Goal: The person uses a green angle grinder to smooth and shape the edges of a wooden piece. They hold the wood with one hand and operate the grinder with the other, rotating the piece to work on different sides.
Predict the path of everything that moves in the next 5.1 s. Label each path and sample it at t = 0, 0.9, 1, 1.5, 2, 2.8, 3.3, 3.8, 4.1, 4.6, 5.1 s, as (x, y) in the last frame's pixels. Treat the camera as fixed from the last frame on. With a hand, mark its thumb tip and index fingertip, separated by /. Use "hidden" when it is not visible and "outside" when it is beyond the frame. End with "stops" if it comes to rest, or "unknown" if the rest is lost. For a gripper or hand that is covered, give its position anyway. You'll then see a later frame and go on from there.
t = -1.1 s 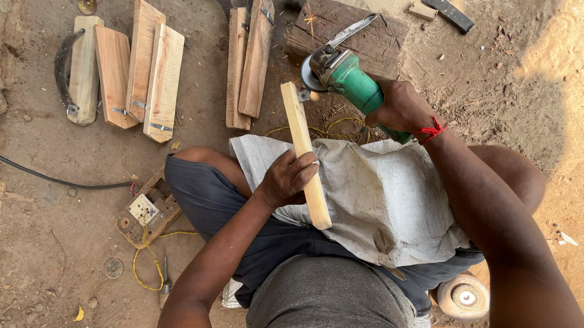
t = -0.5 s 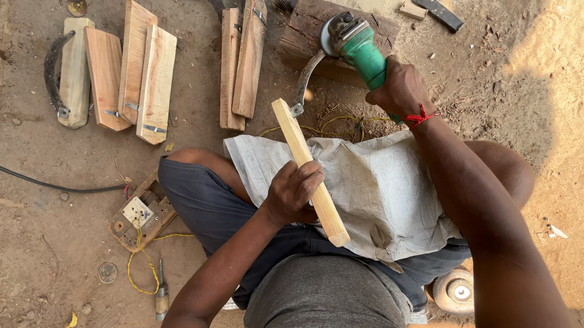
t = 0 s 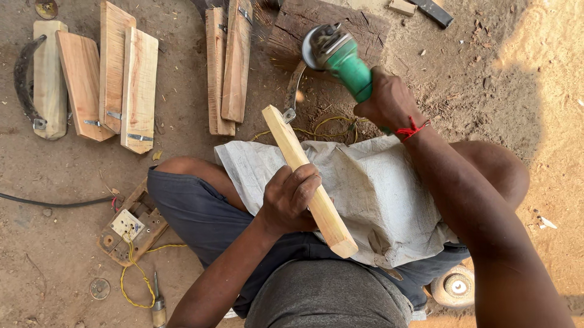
green angle grinder: (349, 71) (336, 94) (324, 106) (364, 54) (346, 78) (340, 87) (339, 75) (333, 64) (324, 66) (293, 85) (260, 76)
pale wooden board with curved metal blade: (308, 180) (173, 93) (173, 92) (175, 90) (200, 95) (213, 84) (213, 84) (214, 83) (211, 78) (207, 87) (207, 87)
left hand: (333, 204)/(316, 178) (157, 80)/(160, 81) (156, 78)/(160, 78) (157, 79)/(165, 83) (164, 77)/(175, 83) (181, 66)/(200, 77) (183, 67)/(202, 76) (186, 66)/(205, 76) (210, 85)/(193, 92) (335, 108)/(331, 94) (308, 112)/(301, 90)
right hand: (364, 109)/(371, 83) (349, 134)/(352, 97) (337, 144)/(340, 112) (366, 95)/(378, 69) (361, 117)/(369, 91) (353, 123)/(363, 95) (346, 119)/(361, 86) (336, 109)/(354, 82) (331, 109)/(345, 76) (319, 149)/(353, 88) (300, 216)/(299, 204)

